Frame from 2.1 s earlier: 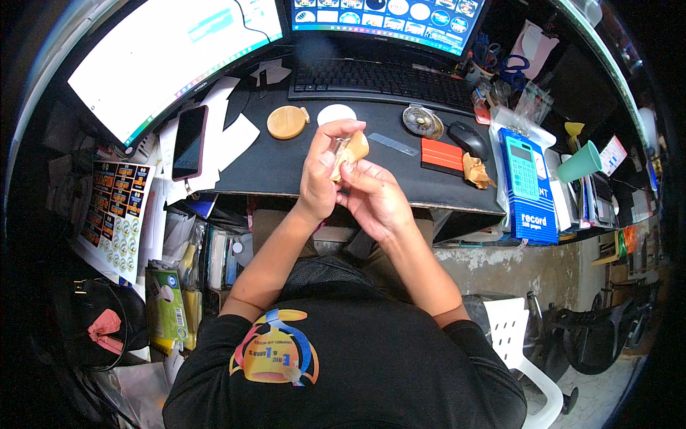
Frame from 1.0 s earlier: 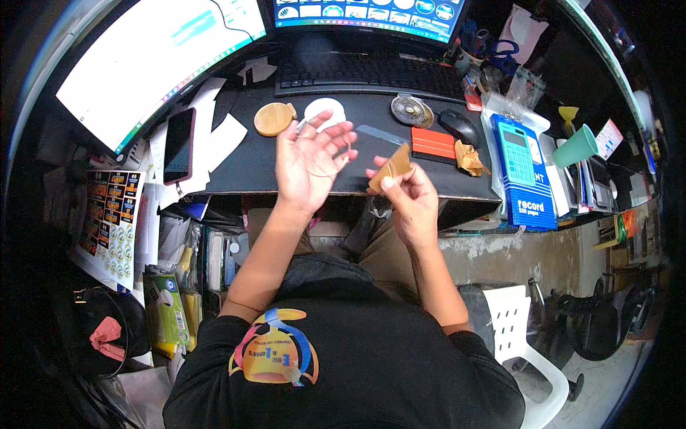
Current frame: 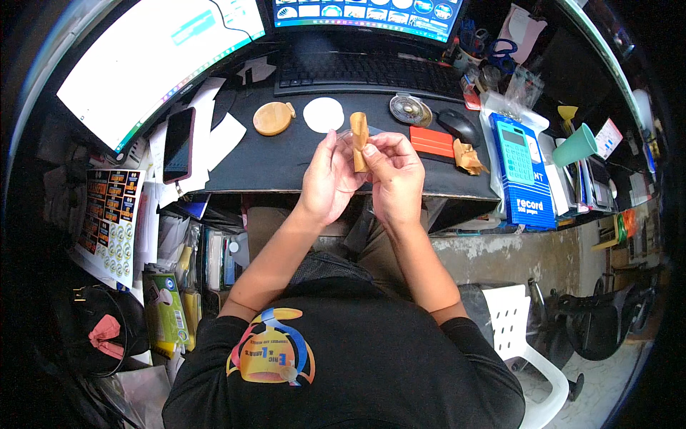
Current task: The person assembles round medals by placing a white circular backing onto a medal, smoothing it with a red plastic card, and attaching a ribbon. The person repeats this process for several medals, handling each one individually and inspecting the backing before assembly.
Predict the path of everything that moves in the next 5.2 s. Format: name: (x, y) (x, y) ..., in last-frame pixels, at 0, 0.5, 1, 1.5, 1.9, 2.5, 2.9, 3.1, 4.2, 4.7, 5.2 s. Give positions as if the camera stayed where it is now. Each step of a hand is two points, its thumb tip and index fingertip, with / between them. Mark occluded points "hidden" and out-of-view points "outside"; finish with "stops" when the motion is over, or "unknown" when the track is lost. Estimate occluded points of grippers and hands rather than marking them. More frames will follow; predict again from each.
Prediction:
clear round acrylic medal: (347, 157) (333, 147) (337, 147) (340, 147) (339, 147) (340, 147) (332, 160) (335, 158) (341, 160) stops
brown protective paper circle: (359, 140) (425, 215) (395, 204) hidden hidden hidden hidden hidden hidden hidden hidden
round white sticker with gold printed face: (324, 115) (324, 115) (324, 115) (324, 115) (324, 115) (324, 115) (324, 115) (324, 115) (336, 94) (392, 122) hidden
left hand: (325, 133)/(365, 130) (315, 108)/(335, 120) (317, 104)/(339, 120) (318, 105)/(338, 119) (319, 105)/(338, 118) (323, 106)/(341, 121) (342, 135)/(336, 135) (340, 147)/(331, 137) (325, 116)/(328, 88) (345, 129)/(352, 128) unknown
right hand: (365, 147)/(370, 136) (423, 216)/(423, 215) (388, 210)/(388, 203) (386, 212)/(380, 210) (365, 235)/(373, 223) (437, 208)/(432, 208) (415, 145)/(410, 159) (345, 108)/(348, 104) (353, 110)/(365, 63) (415, 120)/(436, 95) unknown

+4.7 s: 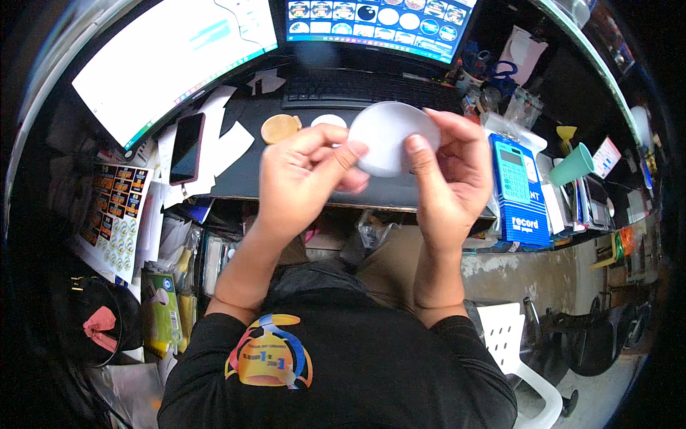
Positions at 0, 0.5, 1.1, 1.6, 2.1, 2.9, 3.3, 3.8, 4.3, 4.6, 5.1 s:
clear round acrylic medal: (344, 174) (344, 174) (344, 174) (344, 174) (344, 174) (344, 174) (344, 174) (367, 183) (389, 171) (401, 155) (398, 151)
round white sticker with gold printed face: (393, 139) hidden hidden hidden (643, 117) (436, 156) (433, 222) (395, 205) (394, 187) (405, 171) (402, 171)
left hand: (350, 144)/(356, 144) (571, 71)/outside (616, 121)/(623, 53) (618, 131)/(625, 58) unknown
right hand: (414, 139)/(435, 116) (628, 105)/(632, 101) unknown

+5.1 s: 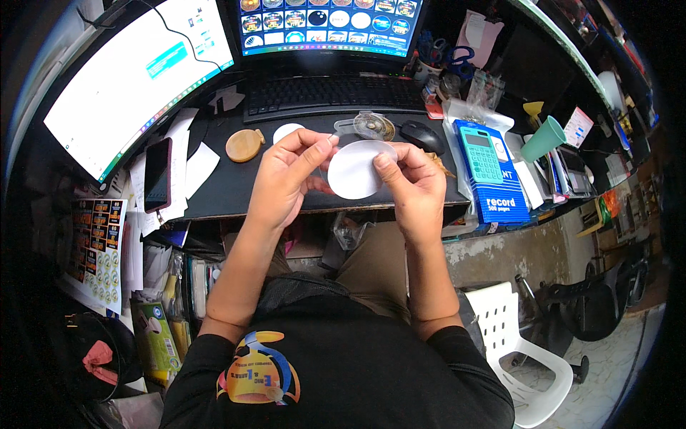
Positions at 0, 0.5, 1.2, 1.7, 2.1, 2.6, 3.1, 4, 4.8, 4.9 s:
clear round acrylic medal: (354, 150) (349, 175) (344, 199) (341, 175) (359, 144) (358, 132) (370, 99) (369, 56) (356, 57) (356, 58)
round white sticker with gold printed face: (361, 169) (290, 153) (321, 150) (349, 187) (361, 155) (359, 144) (371, 106) (369, 62) (357, 63) (357, 64)
left hand: (318, 140)/(334, 131) (316, 145)/(372, 145) (324, 154)/(374, 160) (299, 122)/(357, 144) (342, 152)/(336, 124) (333, 135)/(330, 125) (337, 88)/(333, 65) (316, 34)/(318, 14) (307, 45)/(315, 25) (307, 46)/(316, 26)
right hand: (376, 160)/(371, 158) (322, 130)/(311, 106) (337, 136)/(332, 127) (362, 171)/(361, 174) (373, 149)/(373, 153) (379, 137)/(384, 122) (414, 102)/(411, 87) (437, 61)/(424, 38) (413, 60)/(406, 42) (411, 60)/(405, 42)

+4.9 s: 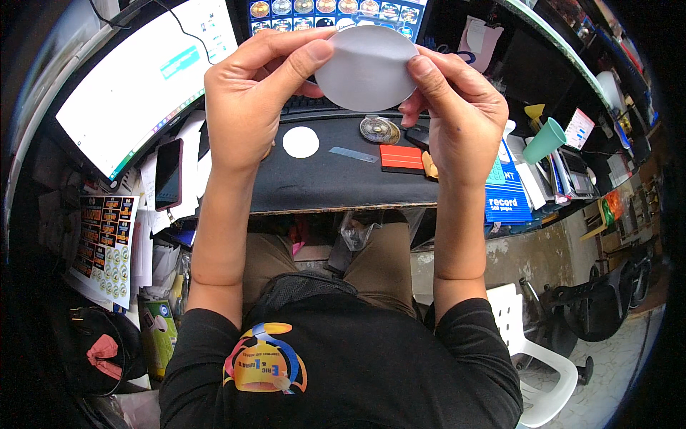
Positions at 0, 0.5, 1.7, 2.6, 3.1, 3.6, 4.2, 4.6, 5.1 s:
clear round acrylic medal: (367, 63) (364, 65) (363, 70) (364, 67) (361, 67) (360, 80) (350, 129) (319, 181) (325, 173)
round white sticker with gold printed face: (367, 69) (364, 69) (364, 74) (364, 69) (358, 70) (358, 81) (350, 133) (319, 180) (323, 170)
left hand: (322, 51)/(330, 34) (322, 49)/(328, 33) (316, 55)/(322, 35) (306, 45)/(312, 31) (320, 47)/(324, 32) (319, 59)/(322, 44) (326, 117)/(327, 114) (332, 162)/(329, 158) (320, 194)/(331, 138)
right hand: (415, 65)/(409, 48) (410, 59)/(402, 48) (414, 70)/(408, 52) (416, 58)/(405, 52) (413, 57)/(401, 46) (411, 70)/(401, 59) (347, 111)/(364, 116) (397, 160)/(396, 140) (397, 158)/(394, 142)

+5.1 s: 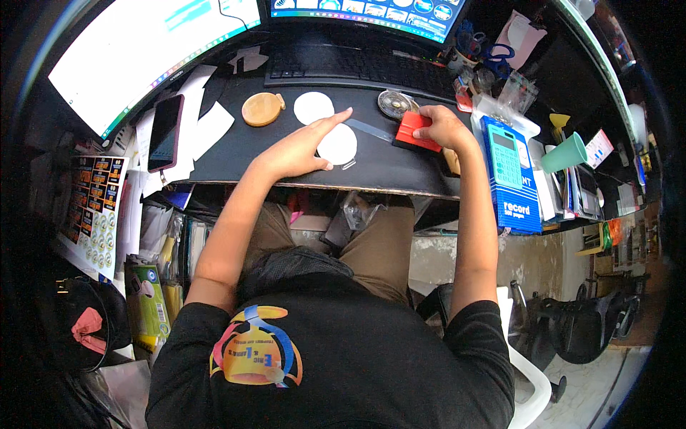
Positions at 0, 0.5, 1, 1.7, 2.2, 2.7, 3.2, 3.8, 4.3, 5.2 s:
white sticker backing liner: hidden hidden hidden (278, 117) (356, 187) (355, 186) (352, 190) (351, 191) (351, 190) (363, 207)
red plastic squeegee card: (419, 131) (349, 152) (336, 151) (322, 127) (333, 128) (322, 116) (325, 136) (335, 146) (380, 114) (406, 142)
clear plastic trash bag: (361, 211) (361, 211) (361, 211) (361, 211) (361, 211) (361, 211) hidden hidden hidden (386, 224)
left hand: (328, 167)/(348, 109) (318, 133)/(328, 118) (332, 144)/(330, 139) (270, 120)/(271, 118) (340, 176)/(338, 169) (339, 175)/(337, 169) (341, 176)/(336, 171) (339, 175)/(336, 172) (338, 184)/(337, 180) (357, 203)/(358, 195)
right hand: (416, 140)/(415, 123) (362, 156)/(350, 145) (355, 158)/(342, 145) (336, 133)/(334, 127) (354, 136)/(349, 132) (337, 122)/(335, 120) (345, 143)/(340, 140) (356, 151)/(353, 148) (379, 123)/(389, 105) (371, 257)/(375, 254)

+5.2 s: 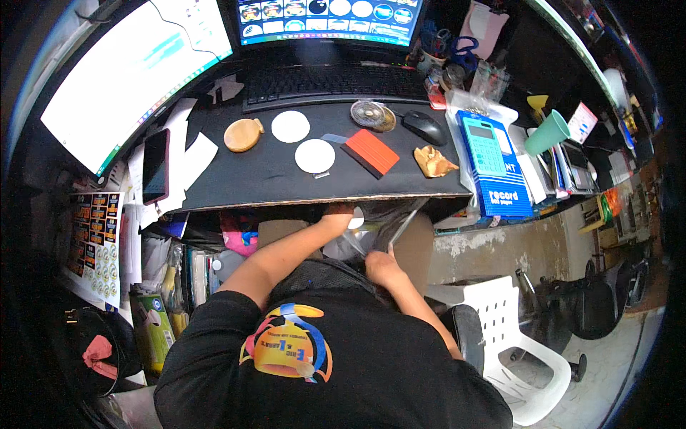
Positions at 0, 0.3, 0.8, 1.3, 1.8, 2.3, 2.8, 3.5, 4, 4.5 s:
clear round acrylic medal: (315, 157) (315, 157) (317, 156) (316, 141) (326, 136) (330, 137) (366, 113) stops
round white sticker with gold printed face: (315, 156) (315, 156) (318, 156) (316, 141) (326, 136) (330, 137) (366, 113) stops
white sticker backing liner: (355, 218) (366, 231) hidden hidden hidden hidden hidden hidden hidden hidden
brown paper-covered round medal: (242, 134) (242, 134) (242, 134) (242, 134) (242, 134) (242, 134) (242, 134) (246, 131) (262, 125) (294, 145)
clear plastic trash bag: (377, 231) (381, 231) (344, 218) stops
left hand: (348, 215)/(349, 207) (361, 219)/(358, 217) (331, 175)/(326, 132) (299, 110)/(336, 126) (301, 112)/(335, 120) (336, 136)/(340, 132) (304, 109)/(296, 98) (264, 146)/(239, 114) (279, 140)/(259, 100) (289, 128)/(311, 125)
right hand: (368, 265)/(372, 262) (377, 262)/(385, 255) (368, 190)/(366, 174) (315, 173)/(336, 117) (315, 158)/(347, 118) (318, 159)/(355, 120) (350, 125)/(386, 110) (301, 120)/(309, 114) (279, 124)/(287, 118) (363, 211)/(368, 216)

